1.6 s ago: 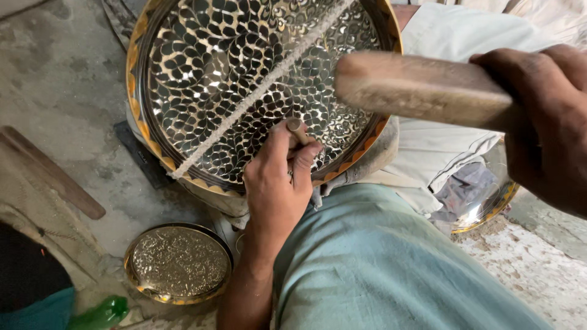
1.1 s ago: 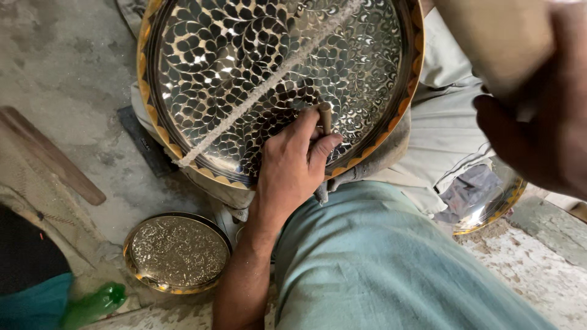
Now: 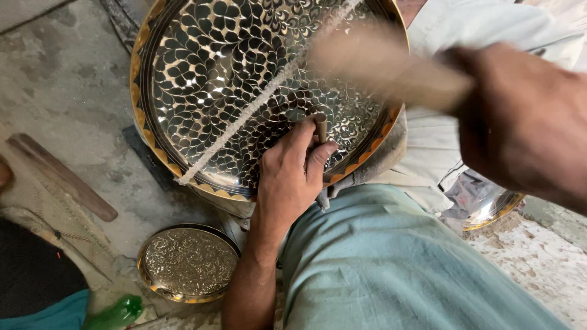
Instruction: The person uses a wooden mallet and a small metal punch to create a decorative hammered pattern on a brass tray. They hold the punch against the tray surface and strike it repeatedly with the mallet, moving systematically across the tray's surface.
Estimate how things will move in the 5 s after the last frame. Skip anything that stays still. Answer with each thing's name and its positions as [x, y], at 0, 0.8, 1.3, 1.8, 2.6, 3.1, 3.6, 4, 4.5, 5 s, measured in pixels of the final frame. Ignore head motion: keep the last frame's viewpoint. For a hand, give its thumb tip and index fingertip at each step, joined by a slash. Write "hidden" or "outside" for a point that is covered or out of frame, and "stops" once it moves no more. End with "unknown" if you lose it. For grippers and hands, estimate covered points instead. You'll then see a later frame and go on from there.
wooden mallet stick: [408, 78] [402, 84] [452, 114] [526, 122] [404, 198] [404, 198] [404, 198] [397, 199] [530, 108] [442, 98]
small metal punch: [321, 129] [321, 129] [360, 140] [252, 228] [215, 248] [200, 237] [180, 253] [286, 179] [349, 138] [357, 134]
large black and gold patterned brass tray: [268, 73] [268, 73] [268, 73] [268, 73] [273, 89] [273, 88] [274, 79] stops
left hand: [335, 144]/[324, 121] [339, 143]/[326, 128] [354, 153]/[363, 132] [276, 231]/[261, 216] [230, 248]/[220, 236] [225, 235]/[210, 226] [204, 240]/[186, 238] [302, 186]/[289, 163] [356, 161]/[345, 138] [363, 155]/[355, 130]
right hand: [462, 104]/[449, 57] [477, 104]/[467, 53] [506, 162]/[510, 103] [509, 173]/[552, 149] [332, 196]/[409, 126] [377, 154]/[385, 130] [401, 119]/[427, 98] [372, 181]/[395, 145] [474, 183]/[495, 130] [509, 140]/[504, 89]

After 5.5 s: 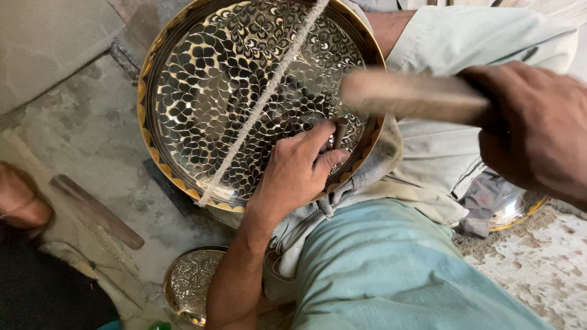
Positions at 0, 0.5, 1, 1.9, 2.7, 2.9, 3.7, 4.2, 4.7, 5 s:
wooden mallet stick: [427, 98] [440, 88] [409, 126] [425, 152] [405, 131] [412, 118] [447, 103] [401, 140] [427, 138] [425, 88]
small metal punch: [339, 134] [339, 137] [341, 138] [349, 153] [324, 147] [326, 146] [327, 148] [327, 151] [289, 156] [246, 188]
left hand: [349, 152]/[337, 131] [350, 154]/[337, 131] [349, 154]/[342, 129] [343, 164]/[353, 141] [332, 164]/[323, 143] [333, 166]/[322, 147] [333, 165]/[327, 144] [330, 165]/[330, 144] [296, 164]/[292, 146] [265, 185]/[257, 188]
right hand: [482, 119]/[470, 74] [475, 135]/[475, 84] [478, 144]/[471, 99] [473, 173]/[472, 131] [451, 153]/[454, 109] [455, 144]/[447, 102] [457, 160]/[451, 108] [455, 166]/[445, 120] [458, 164]/[445, 119] [433, 146]/[427, 92]

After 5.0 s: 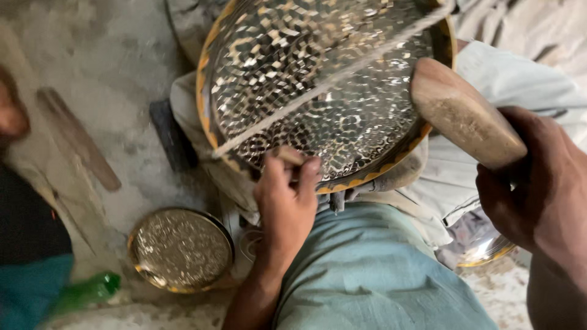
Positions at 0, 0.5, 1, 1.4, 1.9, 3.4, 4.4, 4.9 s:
wooden mallet stick: [470, 117] [321, 111] [312, 137] [315, 137] [381, 143] [414, 71] [400, 94] [401, 92]
small metal punch: [293, 159] [295, 159] [296, 165] [298, 166] hidden [331, 141] stops
left hand: [315, 160]/[303, 161] [317, 162]/[298, 162] [314, 163]/[297, 168] [314, 164]/[297, 164] [312, 161]/[292, 143] [346, 152]/[334, 136] [346, 153]/[333, 126] [343, 152]/[334, 134]
right hand: [487, 170]/[504, 119] [410, 117]/[385, 81] [364, 112]/[336, 80] [389, 117]/[355, 82] [486, 148]/[438, 101] [482, 119]/[453, 69] [488, 124]/[449, 89] [481, 131]/[443, 83]

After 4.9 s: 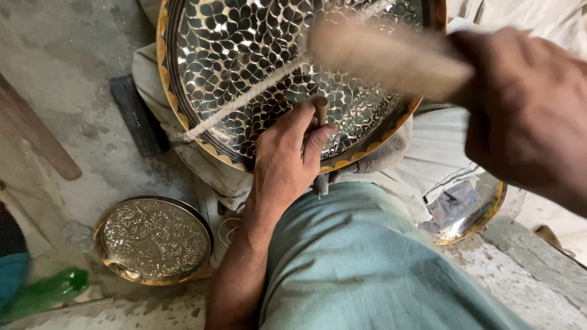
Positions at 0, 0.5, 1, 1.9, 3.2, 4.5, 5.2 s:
wooden mallet stick: [399, 60] [418, 55] [427, 54] [398, 68] [409, 49] hidden [437, 232]
small metal punch: [321, 112] [319, 112] [319, 113] [318, 110] [320, 108] [206, 180] hidden
large black and gold patterned brass tray: [298, 46] [298, 46] [298, 46] [298, 46] [298, 46] [298, 46] [297, 64]
left hand: [334, 127]/[323, 109] [332, 127]/[324, 108] [335, 124]/[324, 105] [335, 119]/[321, 104] [335, 118]/[324, 96] [228, 179]/[210, 164] [270, 196]/[272, 203]
right hand: [482, 102]/[446, 47] [488, 94]/[439, 48] [497, 92]/[479, 30] [481, 84]/[443, 34] [464, 62]/[438, 32] [367, 205]/[500, 155] [448, 161]/[510, 128]

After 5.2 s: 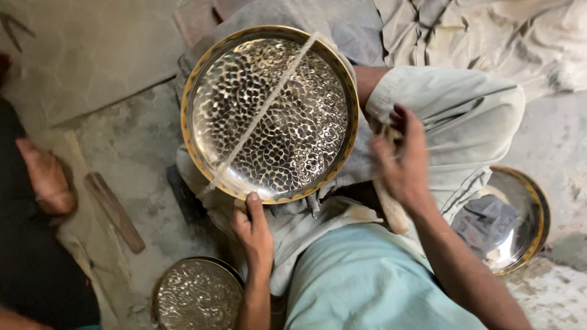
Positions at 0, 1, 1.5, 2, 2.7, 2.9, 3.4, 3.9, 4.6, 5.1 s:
wooden mallet stick: [391, 200] [391, 199] [427, 128] [399, 117] [429, 125] [424, 128] [383, 149] [382, 150] [393, 136] [394, 131]
small metal punch: hidden [245, 148] [322, 124] [328, 125] [333, 124] [333, 124] [330, 126] [335, 129] [334, 125] [331, 123]
left hand: [254, 196]/[261, 207] [261, 150]/[254, 148] [322, 140]/[325, 118] [324, 141]/[326, 120] [327, 138]/[329, 121] [326, 138]/[330, 121] [326, 136]/[336, 121] [325, 138]/[333, 124] [327, 137]/[334, 118] [329, 137]/[332, 114]
right hand: [373, 141]/[403, 106] [373, 164]/[381, 126] [401, 153]/[429, 111] [404, 140]/[410, 103] [420, 158]/[422, 127] [418, 153]/[418, 119] [421, 160]/[421, 122] [419, 166]/[418, 121] [413, 151]/[411, 117] [427, 142]/[422, 113]

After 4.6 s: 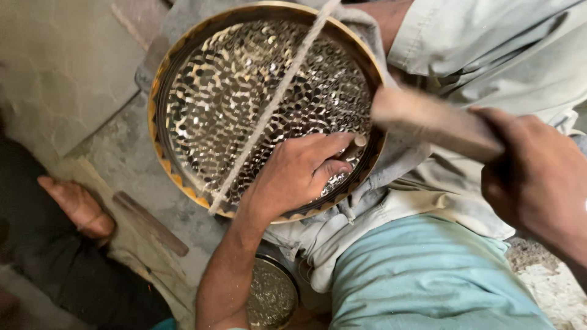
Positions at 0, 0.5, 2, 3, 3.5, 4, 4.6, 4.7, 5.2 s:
wooden mallet stick: [442, 126] [441, 117] [425, 134] [475, 125] [532, 118] [404, 94] [211, 230] [236, 198] [219, 244]
small metal punch: [353, 147] [349, 148] [349, 152] [364, 153] [299, 166] [257, 201] hidden hidden hidden
left hand: [346, 165]/[352, 137] [349, 167]/[349, 135] [350, 161]/[355, 136] [354, 165]/[365, 141] [319, 177]/[308, 163] [276, 184]/[266, 187] [289, 193]/[288, 200] [292, 193]/[290, 201] [291, 200]/[289, 203]
right hand: [482, 164]/[478, 113] [504, 144]/[497, 103] [491, 161]/[494, 115] [478, 170]/[495, 125] [516, 171]/[551, 120] [461, 126]/[428, 62] [246, 200]/[161, 187] [239, 211]/[167, 205] [261, 209]/[181, 208]

